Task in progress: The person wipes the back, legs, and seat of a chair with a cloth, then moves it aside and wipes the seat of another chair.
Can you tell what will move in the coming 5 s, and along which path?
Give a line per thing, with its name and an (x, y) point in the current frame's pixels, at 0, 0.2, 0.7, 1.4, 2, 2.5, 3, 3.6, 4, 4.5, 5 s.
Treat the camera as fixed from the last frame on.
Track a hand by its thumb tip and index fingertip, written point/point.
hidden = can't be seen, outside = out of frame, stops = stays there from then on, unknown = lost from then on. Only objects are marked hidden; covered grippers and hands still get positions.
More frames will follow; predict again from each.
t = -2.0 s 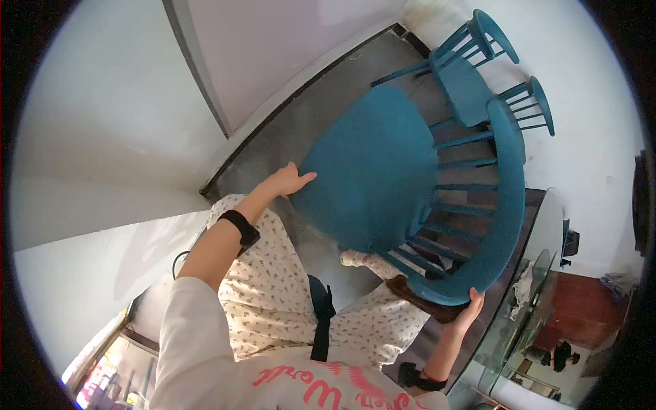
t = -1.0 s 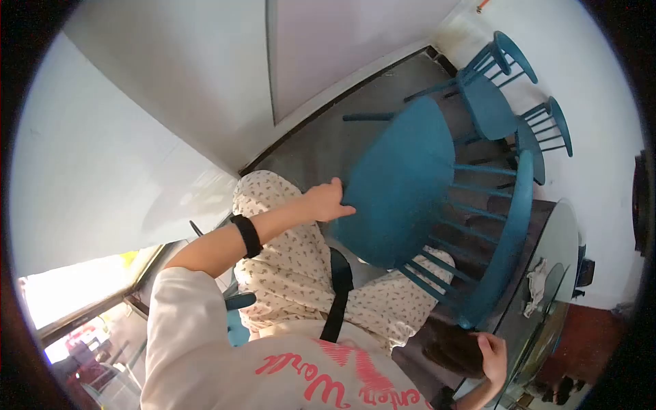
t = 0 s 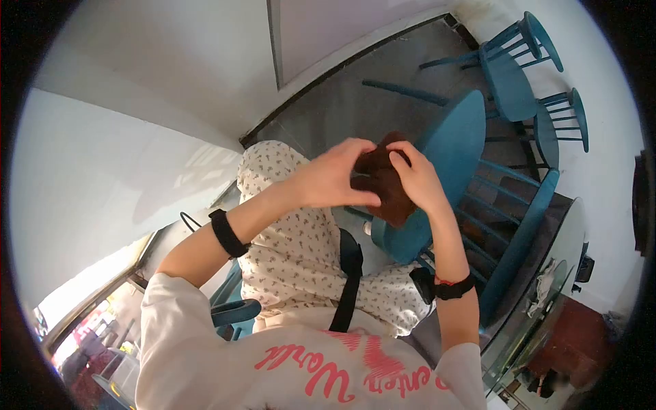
teal wooden chair: (451, 169) (451, 169) (441, 181) (442, 178) (432, 177) (428, 178) (430, 175) (429, 176) (435, 173) (433, 167) (438, 163)
brown cloth: (384, 182) (384, 188) (358, 200) (349, 185) (342, 193) (309, 160) (345, 191) (338, 189) (339, 175) (320, 166) (361, 167)
left hand: (368, 195)/(370, 148) (371, 189)/(373, 151) (353, 231)/(371, 190) (380, 221)/(388, 203) (344, 206)/(359, 193) (307, 175)/(316, 177) (365, 193)/(374, 188) (350, 192)/(346, 189) (326, 171)/(337, 174) (302, 161)/(313, 160) (340, 165)/(363, 157)
right hand: (393, 155)/(391, 143) (408, 154)/(407, 137) (416, 216)/(429, 202) (477, 276)/(483, 262) (495, 303)/(476, 313) (491, 314)/(478, 315) (496, 303)/(478, 309) (497, 302)/(478, 310) (497, 301)/(478, 308) (495, 303)/(477, 309) (491, 299)/(471, 308)

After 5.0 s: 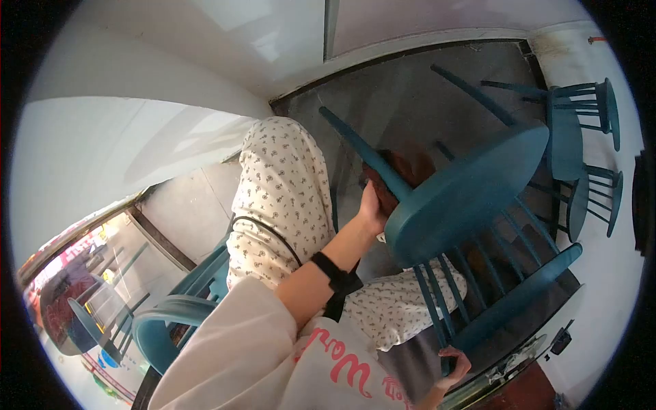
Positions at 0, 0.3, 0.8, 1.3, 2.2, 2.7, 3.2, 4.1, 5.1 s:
teal wooden chair: (474, 200) (474, 207) (474, 203) (479, 205) (509, 243) (504, 229) (502, 207) (492, 172) (482, 175)
brown cloth: (395, 176) (379, 177) (356, 149) (361, 152) (412, 168) (370, 196) (371, 208) (387, 77) (386, 163)
left hand: (373, 168)/(399, 166) (384, 184)/(379, 177) (371, 141)/(363, 129) (380, 145)/(369, 138) (467, 188)/(447, 138) (431, 184)/(409, 168) (417, 203)/(389, 190) (377, 50)/(381, 59) (407, 118)/(390, 130)
right hand: (467, 357)/(446, 355) (467, 359)/(446, 356) (465, 357)/(446, 355) (471, 366)/(454, 358) (459, 352)/(465, 342) (488, 345)/(500, 334) (530, 313)/(537, 305) (399, 179)/(424, 145) (533, 305)/(550, 298)

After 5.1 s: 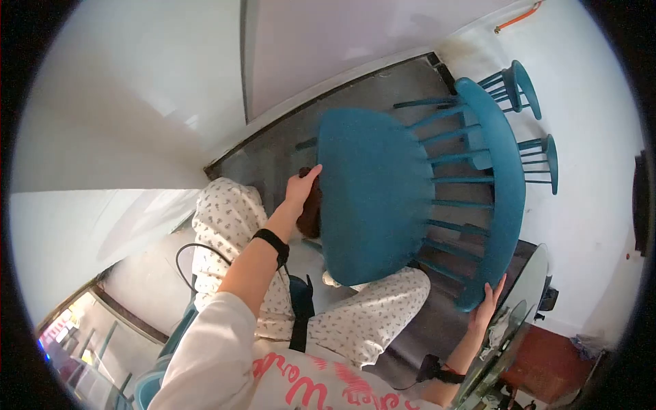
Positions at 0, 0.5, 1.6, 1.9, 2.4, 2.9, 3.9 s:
brown cloth: (310, 208) (308, 197) (333, 187) (318, 147) (309, 151) (351, 139) (327, 174)
left hand: (318, 165)/(308, 178) (324, 175)/(322, 180) (345, 173)/(340, 173) (322, 128)/(324, 136) (325, 145)/(319, 146) (354, 143)/(351, 148) (298, 161)/(310, 156)
right hand: (486, 284)/(502, 272) (491, 292)/(502, 279) (348, 271)/(366, 238) (353, 276)/(363, 242) (364, 273)/(376, 239) (367, 271)/(381, 237) (364, 277)/(374, 240)

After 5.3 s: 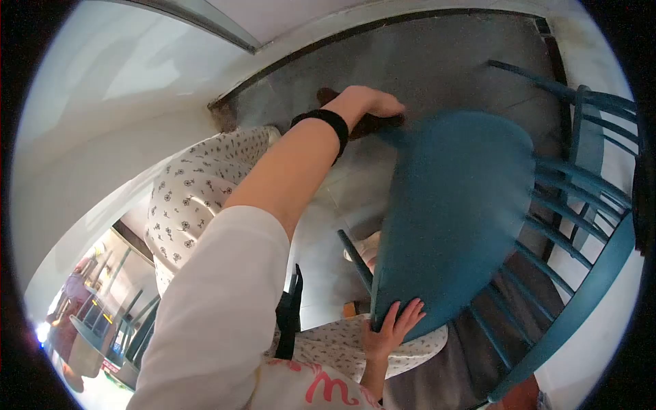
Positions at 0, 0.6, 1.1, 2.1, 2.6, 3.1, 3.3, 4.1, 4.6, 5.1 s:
teal wooden chair: (466, 220) (480, 226) (478, 229) (468, 214) (470, 218) (452, 224) (447, 226) (480, 255) stops
brown cloth: (367, 119) (395, 131) (422, 165) (354, 120) (374, 121) (335, 120) (325, 154) (435, 287) (491, 214) (376, 190)
left hand: (406, 109)/(392, 113) (358, 110)/(382, 106) (403, 127)/(431, 128) (367, 98)/(361, 105) (381, 97)/(377, 103) (310, 84)/(328, 80) (274, 126)/(307, 99) (378, 221)/(388, 174) (356, 214)/(368, 143) (281, 161)/(285, 101)
right hand: (370, 316)/(397, 299) (390, 322)/(423, 299) (378, 314)/(417, 296) (372, 312)/(396, 291) (371, 309)/(395, 290) (367, 299)/(378, 280) (364, 296)/(377, 278) (434, 292)/(465, 282) (494, 212)/(516, 197) (353, 215)/(354, 185)

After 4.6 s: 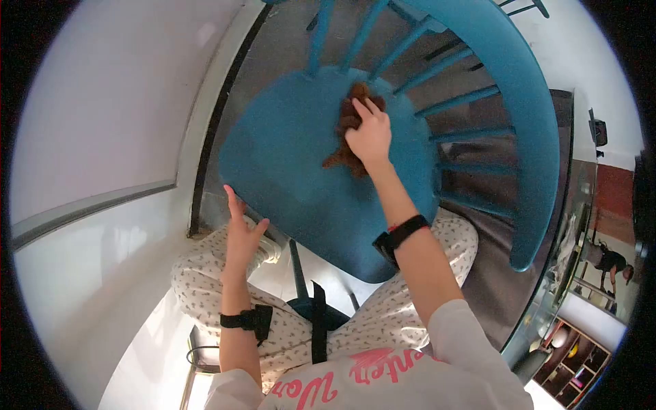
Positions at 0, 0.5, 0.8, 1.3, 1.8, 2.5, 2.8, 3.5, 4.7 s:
teal wooden chair: (343, 159) (343, 159) (343, 159) (343, 159) (343, 159) (343, 159) (343, 159) (343, 159) (374, 40)
brown cloth: (356, 131) (250, 199) (338, 245) (310, 201) (380, 237) (350, 247) (365, 224) (543, 251) (574, 40)
left hand: (264, 219)/(227, 184) (183, 222)/(171, 203) (184, 220)/(179, 202) (222, 237)/(215, 216) (246, 236)/(240, 213) (377, 189)/(399, 162) (403, 172)/(425, 152) unknown
right hand: (355, 128)/(359, 101) (253, 221)/(235, 207) (351, 233)/(330, 216) (322, 219)/(306, 205) (397, 235)/(386, 217) (362, 268)/(355, 257) (376, 248)/(370, 235) (550, 238)/(538, 204) (575, 25)/(567, 25)

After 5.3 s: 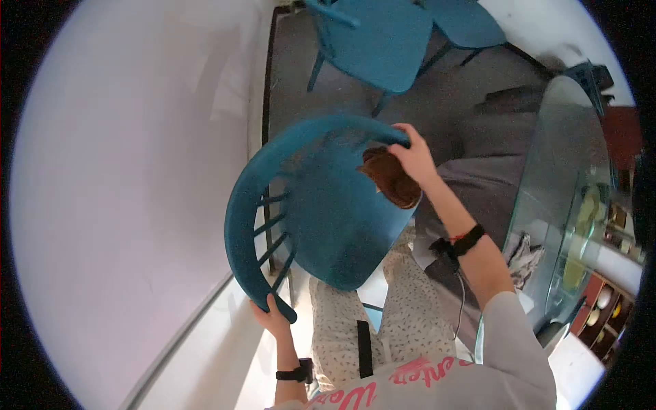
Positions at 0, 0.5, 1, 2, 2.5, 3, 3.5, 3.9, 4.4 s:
teal wooden chair: (333, 205) (333, 222) (348, 270) stops
brown cloth: (390, 176) (408, 331) outside (257, 324) (255, 318) (229, 320) (206, 307) (232, 361) outside
teal wooden chair: (374, 320) (374, 320) (374, 320) (380, 369) (391, 373) (385, 376) (385, 379) (386, 367) (413, 374)
left hand: (268, 295)/(257, 294) (262, 306)/(234, 298) (273, 389)/(298, 362) (230, 331)/(261, 319) (227, 317)/(254, 316) (197, 324)/(224, 317) (182, 317)/(204, 298) (193, 366)/(230, 358) outside
right hand: (391, 147)/(397, 129) (401, 309)/(414, 272) outside (331, 402)/(328, 396) (352, 409)/(348, 401) (333, 400)/(326, 394) (296, 388)/(295, 387) (331, 394)/(328, 391) (376, 397)/(375, 394)

